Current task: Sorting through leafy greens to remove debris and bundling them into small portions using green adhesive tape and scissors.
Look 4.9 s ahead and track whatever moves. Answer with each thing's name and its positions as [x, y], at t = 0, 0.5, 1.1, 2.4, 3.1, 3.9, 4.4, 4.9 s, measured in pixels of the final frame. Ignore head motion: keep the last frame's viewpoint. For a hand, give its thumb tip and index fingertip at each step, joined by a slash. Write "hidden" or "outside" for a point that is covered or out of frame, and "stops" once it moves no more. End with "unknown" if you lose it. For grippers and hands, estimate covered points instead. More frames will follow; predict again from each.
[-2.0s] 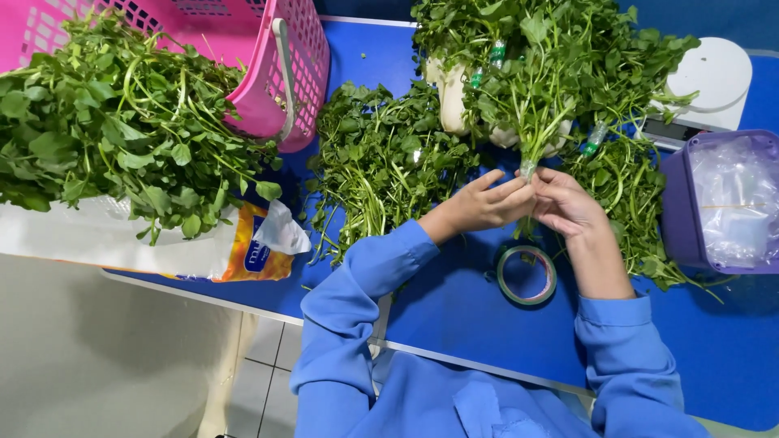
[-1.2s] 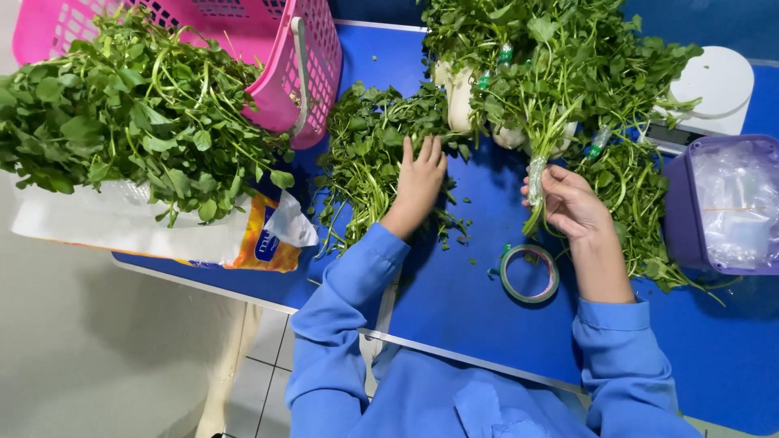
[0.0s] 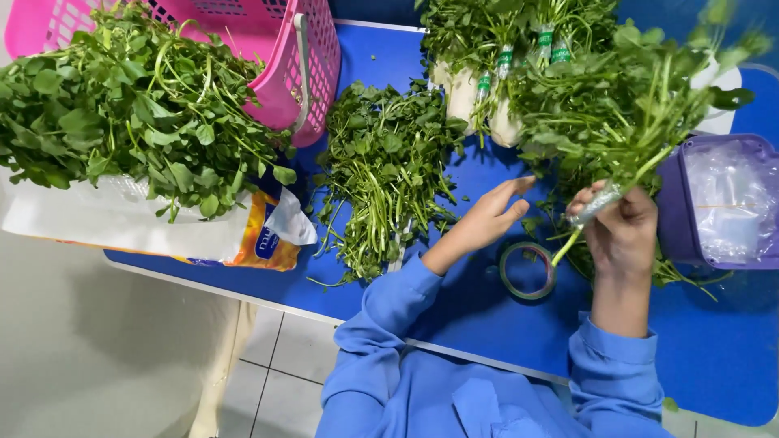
bunch of leafy greens with wrapped stems: [633, 128] [713, 191] [608, 182] [537, 170] [519, 163] [521, 179] [511, 179] [513, 181]
roll of green adhesive tape: [527, 270] [527, 270] [527, 270] [527, 270] [532, 259] [533, 252] [533, 245] [522, 239]
left hand: [527, 204]/[533, 179] [545, 245]/[560, 239] [532, 214]/[544, 209] [522, 221]/[521, 224] [492, 210]/[503, 216] [503, 227]/[507, 232] [493, 223]/[504, 224] [497, 231]/[494, 225]
right hand: [601, 206]/[597, 188] [634, 233]/[642, 223] [564, 218]/[571, 216] [532, 236]/[535, 216] [523, 282]/[527, 274] [521, 259]/[531, 233] [532, 251]/[538, 240] [521, 242]/[515, 235]

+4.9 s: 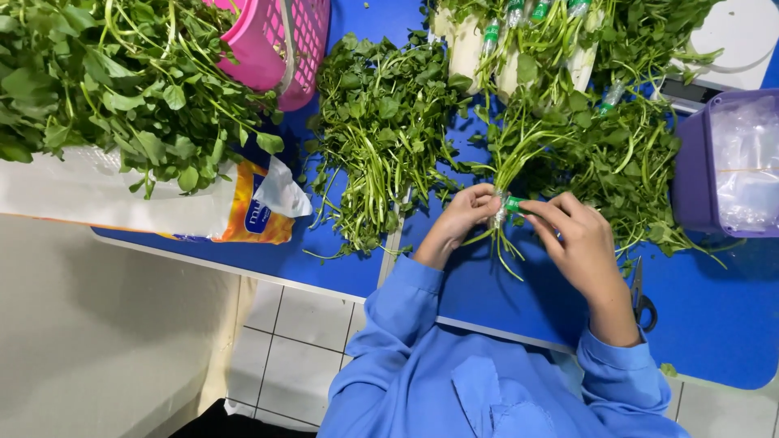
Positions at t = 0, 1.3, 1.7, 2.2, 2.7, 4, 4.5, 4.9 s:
bunch of leafy greens with wrapped stems: [521, 146] [516, 148] [510, 143] [520, 145] [512, 138] [505, 133] stops
roll of green adhesive tape: [531, 211] [514, 208] [515, 200] [515, 207] [514, 203] [521, 202] [528, 199] [520, 202]
left hand: [503, 200]/[499, 194] [501, 206]/[495, 189] [498, 194]/[495, 188] [504, 196]/[505, 186] [494, 193]/[500, 188] [488, 191]/[492, 182] stops
right hand: [530, 214]/[524, 207] [511, 221]/[503, 211] [507, 220]/[508, 200] [514, 216]/[512, 202] [510, 213]/[509, 202] [517, 212]/[510, 207] stops

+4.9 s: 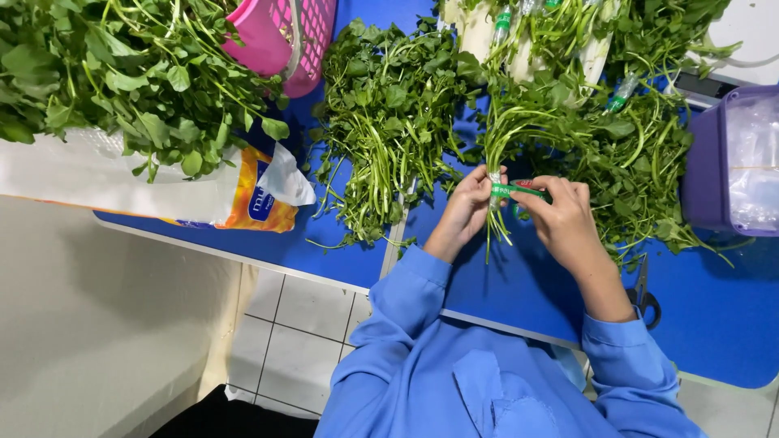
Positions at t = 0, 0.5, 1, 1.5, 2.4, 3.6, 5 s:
bunch of leafy greens with wrapped stems: [514, 122] [516, 124] [518, 124] [517, 124] [521, 118] [530, 117] [528, 116]
roll of green adhesive tape: [528, 193] [530, 197] [529, 195] [526, 196] [552, 190] [544, 195] [551, 193]
left hand: [493, 179]/[503, 168] [502, 179]/[507, 170] [502, 175]/[510, 166] [495, 173]/[506, 174] [519, 173]/[526, 164] [526, 185]/[526, 166] [528, 183]/[524, 167]
right hand: [525, 203]/[517, 199] [521, 205]/[515, 202] [521, 203]/[516, 200] [514, 206]/[509, 201] [538, 195]/[529, 186] [537, 195]/[525, 187] [549, 195]/[538, 180]

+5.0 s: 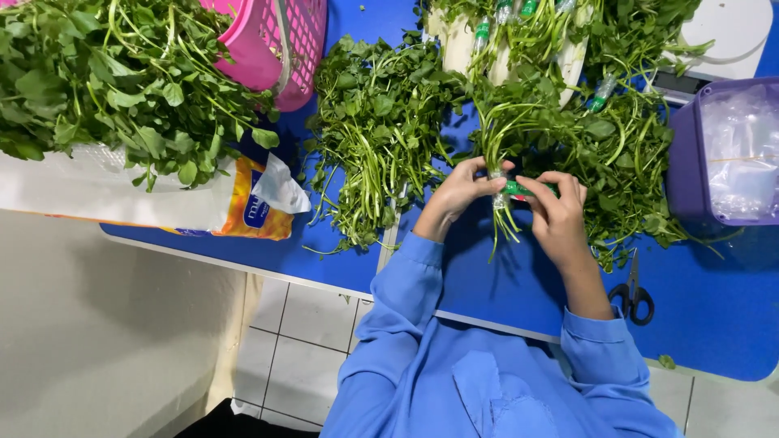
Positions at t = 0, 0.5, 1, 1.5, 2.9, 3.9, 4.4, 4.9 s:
bunch of leafy greens with wrapped stems: [508, 119] [507, 120] [509, 112] [505, 114] [503, 98] [511, 98] [511, 98] [509, 104]
roll of green adhesive tape: [531, 191] [535, 189] [537, 183] [530, 185] [541, 164] [525, 186] [528, 188] [536, 167]
left hand: [511, 184]/[507, 168] [511, 179]/[509, 165] [511, 174]/[507, 150] [507, 170]/[508, 154] [524, 137]/[518, 130] [538, 131]/[521, 131] [533, 144]/[517, 133] [531, 155]/[520, 139]
right hand: [530, 193]/[517, 179] [536, 189]/[524, 178] [536, 186]/[525, 174] [534, 184]/[523, 171] [509, 201]/[531, 183] [526, 200]/[526, 193] [533, 200]/[522, 189] [566, 173]/[542, 143]

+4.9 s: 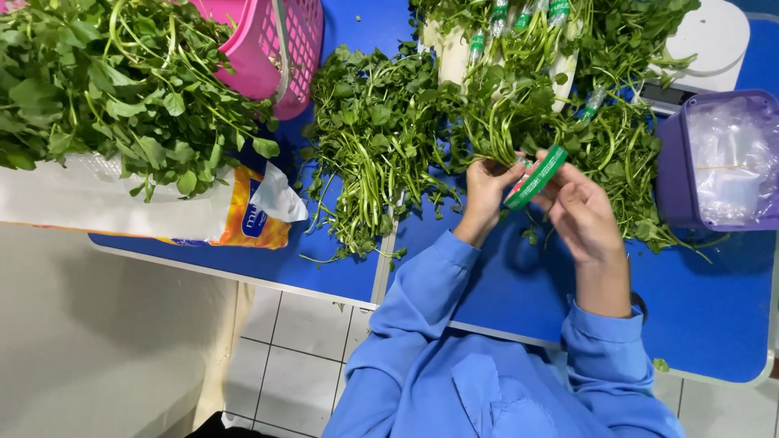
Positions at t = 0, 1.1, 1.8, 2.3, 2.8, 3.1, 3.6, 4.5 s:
bunch of leafy greens with wrapped stems: [505, 116] [496, 113] [491, 111] [488, 105] [494, 108] [494, 120] [487, 127] [493, 115]
roll of green adhesive tape: [536, 178] [558, 161] [544, 154] [537, 147] [515, 196] [518, 201] [518, 197] [545, 177]
left hand: [528, 165]/[516, 149] [511, 172]/[490, 168] [491, 152]/[495, 148] [485, 147]/[488, 149] [501, 153]/[501, 151] [513, 160]/[508, 145] [520, 164]/[506, 150] [524, 165]/[519, 152]
right hand: [565, 184]/[540, 154] [573, 140]/[578, 154] [556, 163]/[576, 134] [528, 187]/[546, 165] [507, 202]/[507, 189] [517, 202]/[510, 192] [512, 203]/[509, 194] [589, 196]/[551, 152]

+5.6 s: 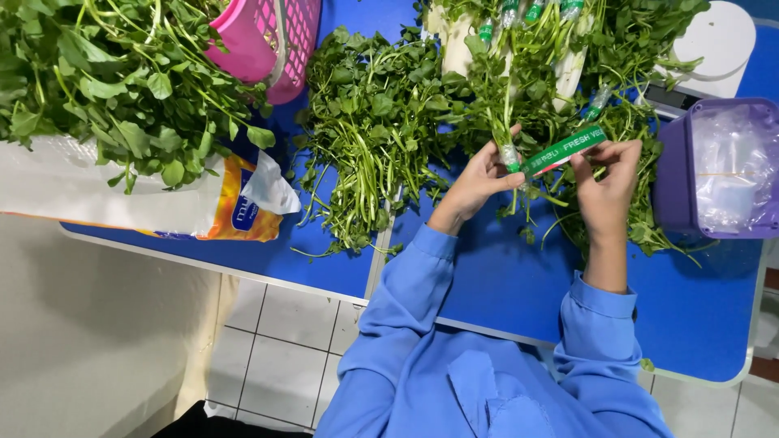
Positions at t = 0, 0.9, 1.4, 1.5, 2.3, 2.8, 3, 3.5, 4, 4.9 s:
roll of green adhesive tape: [565, 152] [555, 170] [546, 169] [548, 168] [539, 168] [544, 170] [542, 167] [532, 177] [521, 182] [510, 186]
black-handled scissors: [632, 297] [632, 297] [632, 297] [632, 297] [632, 297] [632, 297] [632, 297] [627, 295] [624, 293] [613, 300]
left hand: [523, 175]/[516, 127] [510, 170]/[506, 149] [501, 157]/[494, 135] [506, 157]/[500, 127] [495, 161]/[495, 144] [507, 161]/[499, 134] [510, 167]/[497, 155] [503, 165]/[479, 168] [495, 173]/[492, 156] [482, 165]/[484, 149]
right hand: [576, 155]/[605, 159] [579, 179]/[573, 160] [557, 182]/[558, 163] [562, 181]/[562, 163] [546, 183]/[550, 166] [549, 181]/[552, 162] [552, 176]/[555, 159] [574, 203]/[607, 155] [596, 304]/[627, 284] [610, 306]/[624, 271]

